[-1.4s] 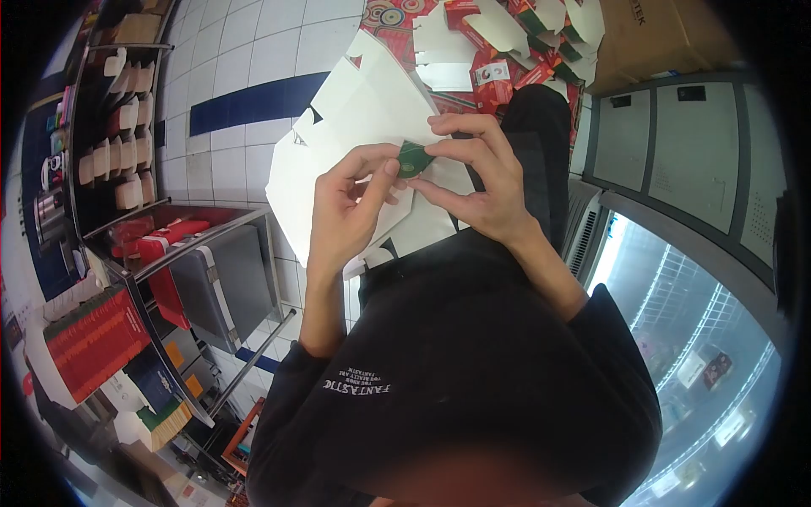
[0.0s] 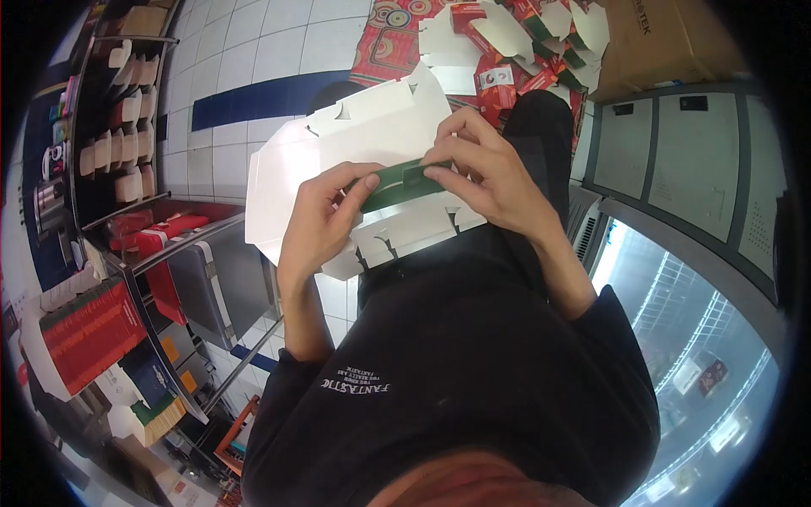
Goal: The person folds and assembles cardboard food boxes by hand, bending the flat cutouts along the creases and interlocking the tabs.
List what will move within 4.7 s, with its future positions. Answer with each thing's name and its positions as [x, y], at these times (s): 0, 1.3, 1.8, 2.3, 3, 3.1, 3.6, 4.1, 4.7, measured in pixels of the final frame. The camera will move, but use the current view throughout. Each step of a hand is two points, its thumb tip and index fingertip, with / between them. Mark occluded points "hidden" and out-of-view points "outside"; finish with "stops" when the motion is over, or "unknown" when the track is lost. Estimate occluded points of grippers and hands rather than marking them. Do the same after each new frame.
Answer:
red and green cardboard food box: [378, 146] [194, 154] [209, 242] [227, 230] [184, 245] [187, 236] [202, 251] [229, 270] [208, 256]
left hand: [374, 183]/[379, 176] [373, 213]/[365, 201] [402, 215]/[376, 185] [387, 198]/[360, 175] [349, 190]/[309, 165] [349, 183]/[327, 156] [409, 234]/[358, 181] [377, 173]/[373, 149] [360, 178]/[337, 151]
right hand: [436, 172]/[435, 162] [361, 239]/[351, 197] [369, 182]/[372, 154] [395, 181]/[388, 171] [378, 223]/[368, 147] [386, 228]/[371, 144] [387, 196]/[360, 187] [385, 178]/[392, 149] [401, 169]/[373, 157]

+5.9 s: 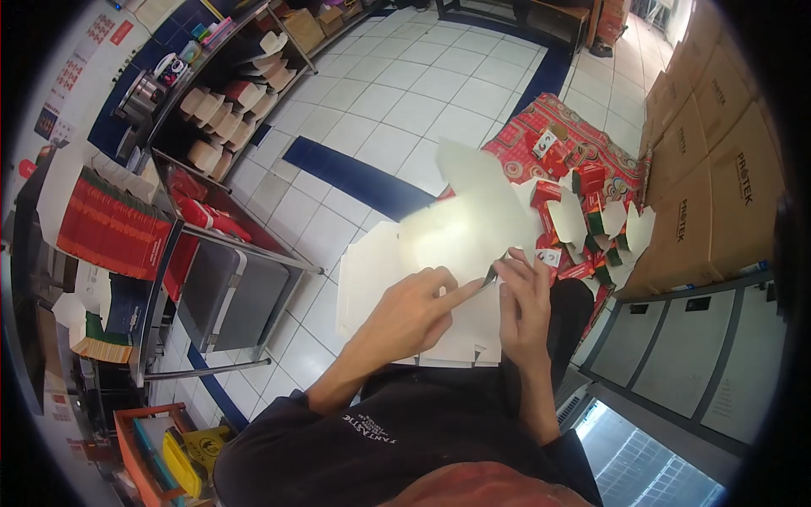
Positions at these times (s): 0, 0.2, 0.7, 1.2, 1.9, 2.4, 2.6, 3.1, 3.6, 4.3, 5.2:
red and green cardboard food box: [466, 228] [470, 221] [468, 246] [468, 245] [568, 216] [596, 253] stops
red and green cardboard food box: [380, 273] [380, 273] [380, 273] [380, 273] [380, 273] [445, 280] [445, 280] [450, 289] [438, 283] [428, 280] [329, 218]
left hand: [444, 312]/[484, 281] [437, 310]/[478, 285] [464, 290]/[465, 276] [468, 294]/[475, 278] [468, 332]/[466, 278] [456, 344]/[459, 339] [453, 339]/[454, 337] [441, 313]/[440, 314] [441, 303]/[438, 303] [436, 312]/[440, 308] [393, 302]/[348, 277]
right hand: [501, 291]/[493, 265] [503, 291]/[498, 266] [495, 301]/[493, 276] [490, 298]/[498, 268] [537, 286]/[576, 254] [503, 302]/[509, 285] [492, 299]/[509, 281] [522, 294]/[521, 273] [484, 338]/[483, 321] [466, 321]/[473, 312] [422, 324]/[444, 278]

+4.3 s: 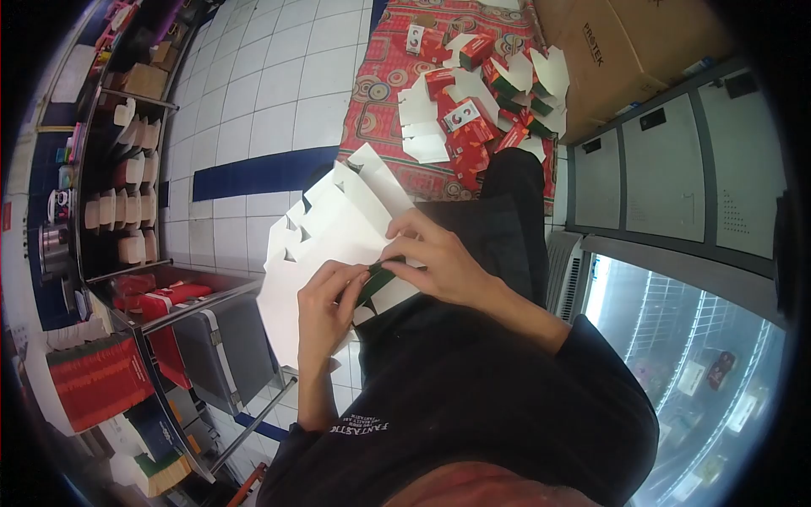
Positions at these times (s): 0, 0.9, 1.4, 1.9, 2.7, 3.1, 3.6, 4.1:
red and green cardboard food box: [332, 247] [210, 255] [285, 292] [290, 288] [338, 213] [276, 255] [281, 253] [305, 270]
left hand: [359, 274]/[362, 267] [298, 298]/[237, 308] [350, 267]/[343, 253] [374, 259]/[338, 242] [355, 267]/[365, 240] [334, 264]/[312, 243] [349, 259]/[332, 240] [353, 267]/[315, 234]
right hand: [390, 267]/[392, 255] [343, 299]/[334, 243] [370, 242]/[368, 230] [382, 255]/[376, 244] [394, 251]/[396, 184] [372, 260]/[373, 222] [373, 264]/[357, 232] [382, 268]/[370, 244]

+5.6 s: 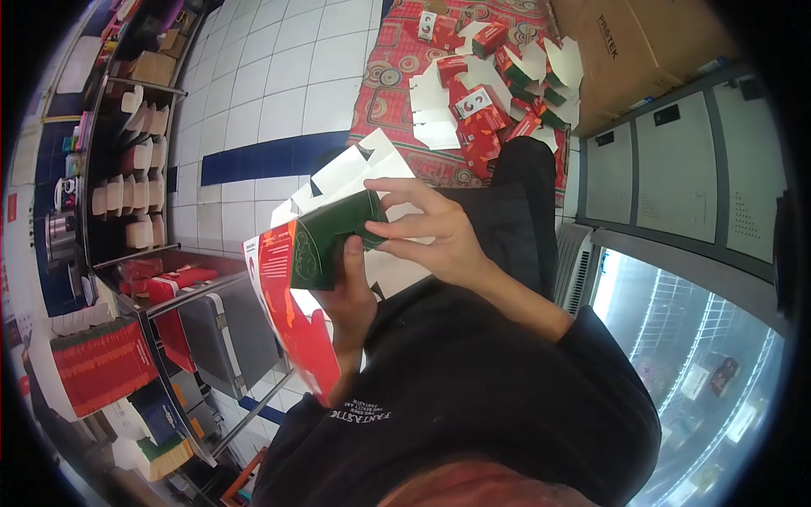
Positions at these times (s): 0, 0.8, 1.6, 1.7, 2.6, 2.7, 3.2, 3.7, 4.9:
red and green cardboard food box: [310, 260] [350, 184] [363, 188] [359, 194] [354, 210] [354, 213] [542, 41] [504, 54] [504, 54]
red and green cardboard food box: [355, 175] [355, 175] [355, 175] [355, 175] [355, 175] [355, 175] [355, 175] [341, 223] [364, 235]
left hand: [352, 239]/[326, 214] [364, 269]/[385, 238] [361, 252]/[356, 237] [358, 250]/[352, 234] [363, 255]/[359, 239] [365, 258]/[360, 239] [419, 293]/[410, 243] [392, 256]/[392, 249] [357, 245]/[359, 249]
right hand: [386, 249]/[369, 231] [414, 197]/[385, 178] [397, 224]/[392, 186] [396, 224]/[396, 189] [393, 255]/[378, 221] [391, 267]/[371, 226] [519, 95]/[562, 67] [424, 232]/[421, 208] [443, 254]/[424, 211]

